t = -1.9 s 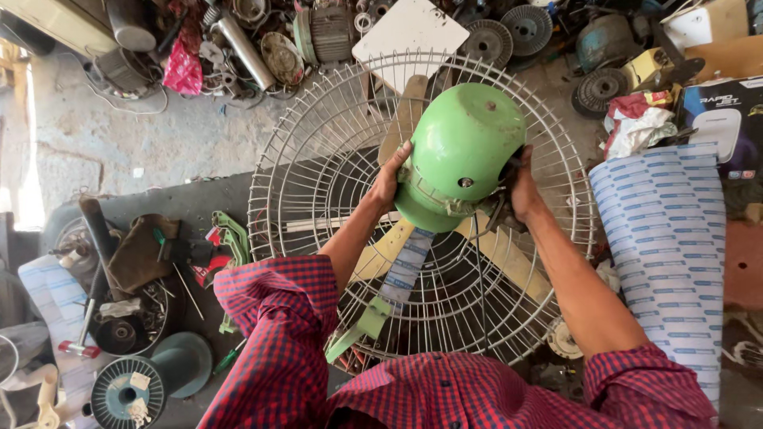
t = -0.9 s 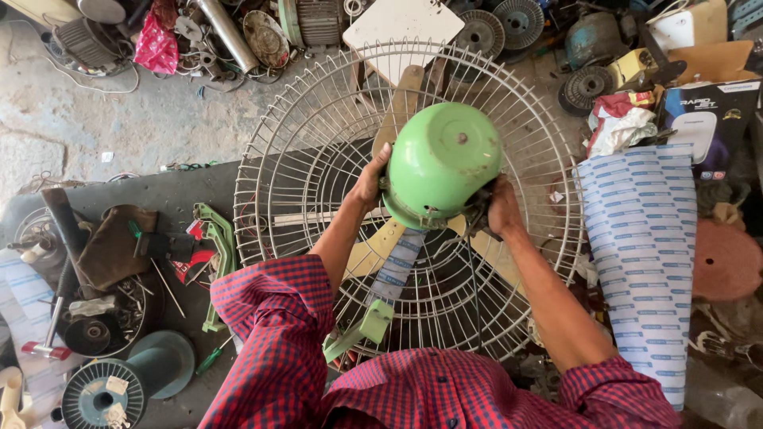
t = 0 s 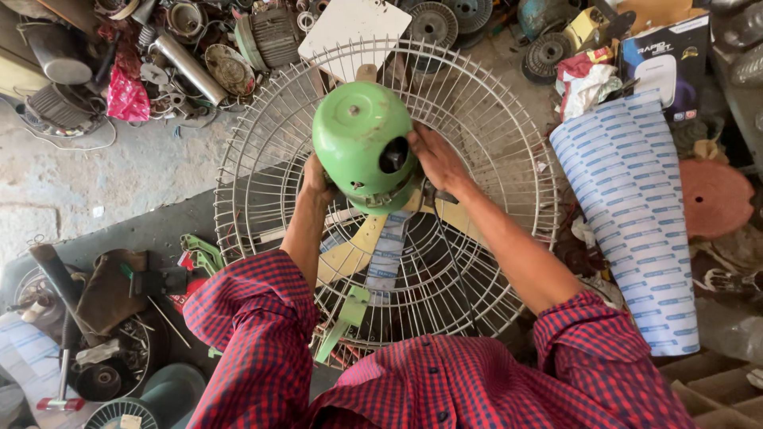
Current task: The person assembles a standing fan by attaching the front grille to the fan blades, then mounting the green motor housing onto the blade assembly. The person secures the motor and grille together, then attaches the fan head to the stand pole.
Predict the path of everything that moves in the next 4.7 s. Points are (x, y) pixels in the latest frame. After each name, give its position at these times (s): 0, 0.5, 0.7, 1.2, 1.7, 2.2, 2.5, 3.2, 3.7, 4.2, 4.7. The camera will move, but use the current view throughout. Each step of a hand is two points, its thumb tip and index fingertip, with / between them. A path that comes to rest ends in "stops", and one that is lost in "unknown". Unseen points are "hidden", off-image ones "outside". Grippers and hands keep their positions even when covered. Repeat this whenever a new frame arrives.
fan head with green motor and wire cage: (379, 191) (388, 189) (388, 188) (387, 188) (383, 197) (386, 198) (386, 191) (387, 200) (395, 217) (392, 220) (382, 225)
black power cord: (455, 265) (455, 265) (455, 265) (455, 265) (455, 265) (455, 265) (461, 271) (471, 285) (493, 218) (550, 194) (507, 217)
left hand: (332, 146)/(347, 143) (342, 132)/(359, 133) (342, 131)/(359, 133) (344, 130)/(360, 133) (337, 148)/(357, 152) (345, 150)/(358, 144) (348, 160)/(359, 155) (337, 188)/(331, 169) (364, 282)/(358, 262) (373, 256)/(364, 245) (376, 255)/(367, 244)
right hand: (412, 131)/(412, 121) (445, 127)/(428, 129) (446, 126)/(433, 126) (451, 124)/(435, 129) (434, 160)/(427, 143) (445, 188)/(435, 167) (440, 190)/(444, 171) (464, 219)/(466, 198) (504, 232)/(509, 215) (611, 208)/(611, 207) (541, 266)/(551, 243)

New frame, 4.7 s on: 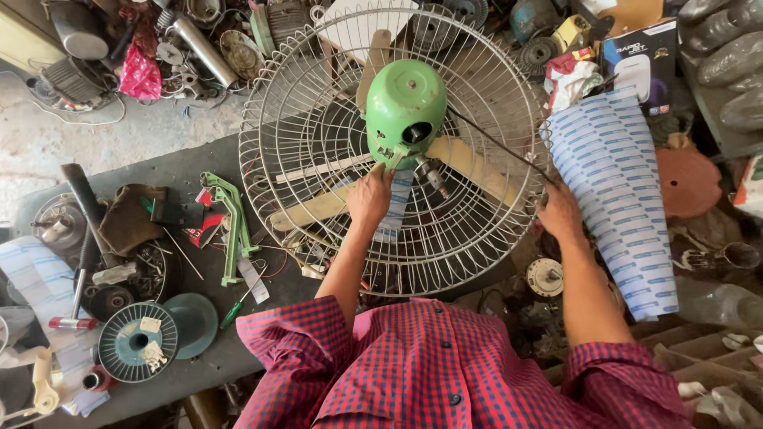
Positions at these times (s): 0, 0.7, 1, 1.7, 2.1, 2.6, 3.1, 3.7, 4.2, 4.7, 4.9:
fan head with green motor and wire cage: (397, 143) (402, 138) (406, 140) (407, 134) (413, 139) (415, 138) (407, 130) (408, 126) (407, 121) stops
black power cord: (507, 149) hidden hidden hidden hidden hidden (488, 58) stops
left hand: (391, 169)/(382, 164) (400, 171)/(390, 175) (399, 172)/(389, 175) (398, 173)/(389, 168) (398, 177)/(394, 178) (407, 160)/(402, 166) (411, 163)/(400, 156) (411, 166)/(402, 155) (406, 160)/(397, 152) (400, 157)/(396, 148) (400, 154)/(398, 146)
right hand: (536, 201)/(544, 180) (417, 137)/(408, 85) (407, 136)/(387, 90) (419, 137)/(393, 94) (420, 131)/(398, 90) (418, 128)/(397, 87) (427, 123)/(411, 71) (432, 115)/(419, 63) (431, 109)/(423, 57) stops

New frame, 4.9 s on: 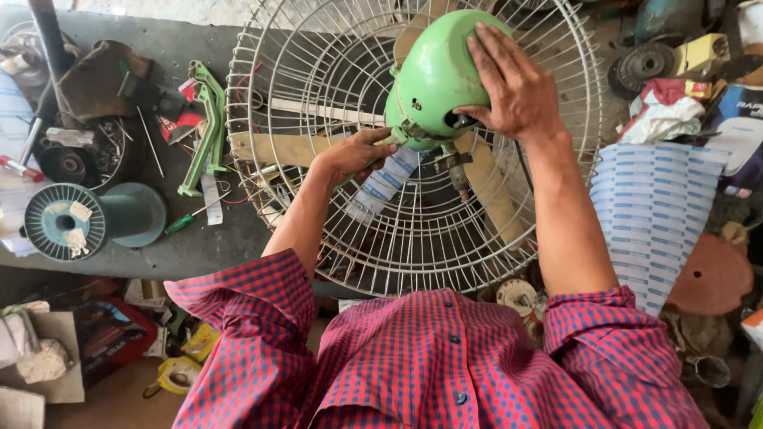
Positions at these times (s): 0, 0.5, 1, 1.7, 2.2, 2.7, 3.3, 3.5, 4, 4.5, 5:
left hand: (396, 148)/(402, 134) (395, 150)/(390, 120) (394, 152)/(395, 89) (394, 154)/(392, 90) (394, 153)/(389, 91) (395, 155)/(391, 91) (391, 128)/(380, 79) (383, 66)/(369, 62) (406, 52)/(422, 70) (406, 56)/(421, 65) (397, 69)/(415, 75)
right hand: (453, 111)/(473, 41) (452, 111)/(475, 42) (448, 111)/(476, 39) (494, 124)/(532, 71) (444, 150)/(437, 158) (452, 152)/(437, 151) (447, 153)/(436, 154) (440, 154)/(433, 159) (437, 152)/(428, 157) (449, 157)/(440, 158) (448, 159)/(439, 158)

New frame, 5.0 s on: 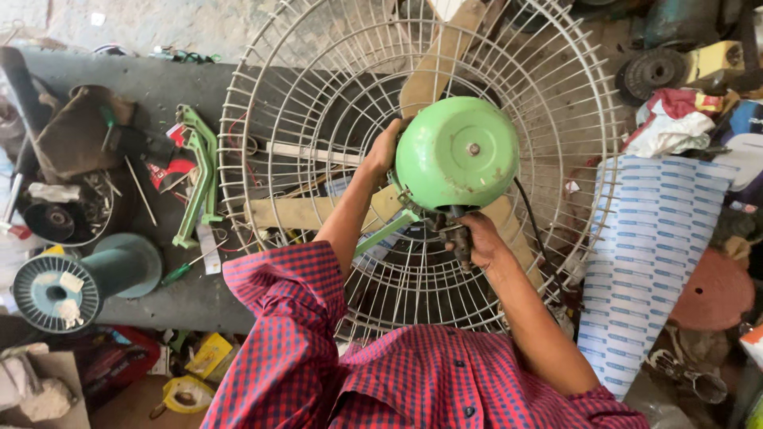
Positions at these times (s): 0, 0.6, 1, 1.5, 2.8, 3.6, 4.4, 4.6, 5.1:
left hand: (401, 122)/(419, 123) (390, 223)/(375, 188) (377, 234)/(375, 223) (385, 234)/(378, 224) (395, 196)/(393, 186) (400, 194)/(384, 159) (391, 202)/(383, 156) (391, 204)/(383, 157) (400, 185)/(391, 163)
right hand: (455, 215)/(445, 211) (456, 208)/(442, 210) (461, 210)/(473, 196) (406, 219)/(392, 180) (403, 176)/(407, 167) (517, 105)/(478, 98) (484, 113)/(462, 121) stops

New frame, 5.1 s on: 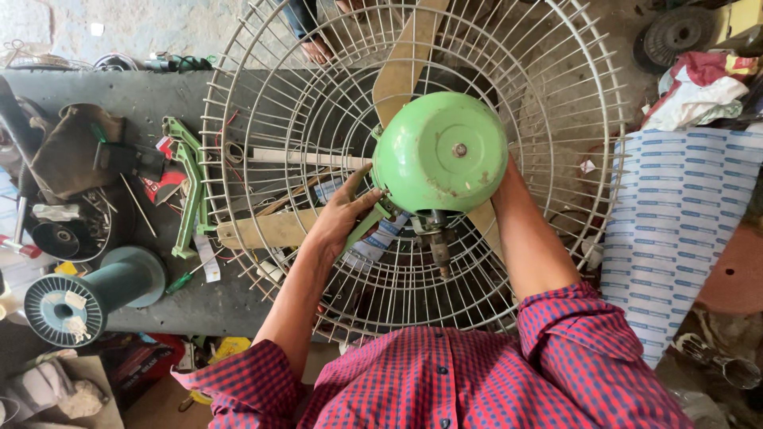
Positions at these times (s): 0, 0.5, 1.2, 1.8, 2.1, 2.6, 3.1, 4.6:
left hand: (379, 191)/(372, 167) (380, 189)/(375, 167) (377, 187)/(370, 167) (378, 190)/(390, 210) (379, 193)/(383, 186) (387, 184)/(391, 181) (376, 179)/(382, 164) (371, 185)/(371, 162)
right hand: (471, 109)/(451, 117) (472, 104)/(451, 112) (470, 107)/(449, 113) (468, 105)/(446, 111) (467, 105)/(446, 110) (495, 122)/(477, 117) (502, 146)/(477, 133) (476, 148)/(466, 140)

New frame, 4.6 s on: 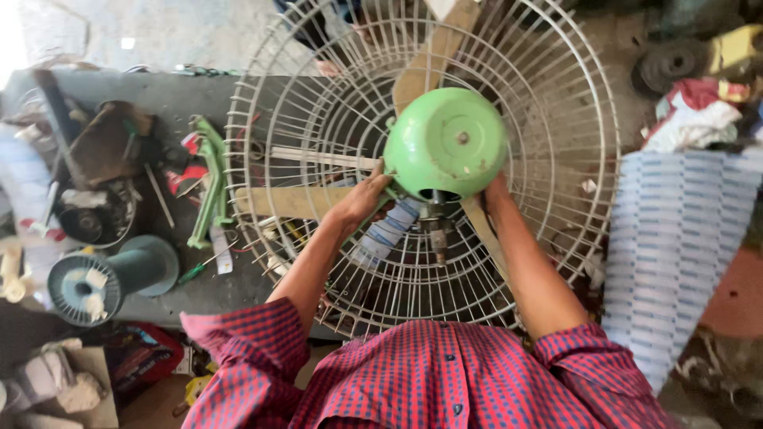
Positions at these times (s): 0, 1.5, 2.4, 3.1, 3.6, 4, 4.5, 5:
fan head with green motor and wire cage: (429, 161) (401, 193) stops
left hand: (389, 178)/(388, 159) (336, 335)/(334, 307) (242, 320)/(244, 291) (276, 296)/(296, 277) (278, 292)/(298, 269) (278, 298)/(289, 277) (223, 322)/(222, 295) (228, 307)/(233, 284)
right hand: (487, 153)/(477, 146) (367, 343)/(362, 328) (289, 312)/(300, 281) (309, 292)/(313, 274) (310, 303)/(315, 281) (179, 393)/(195, 348) outside/(161, 385) (301, 319)/(319, 309)

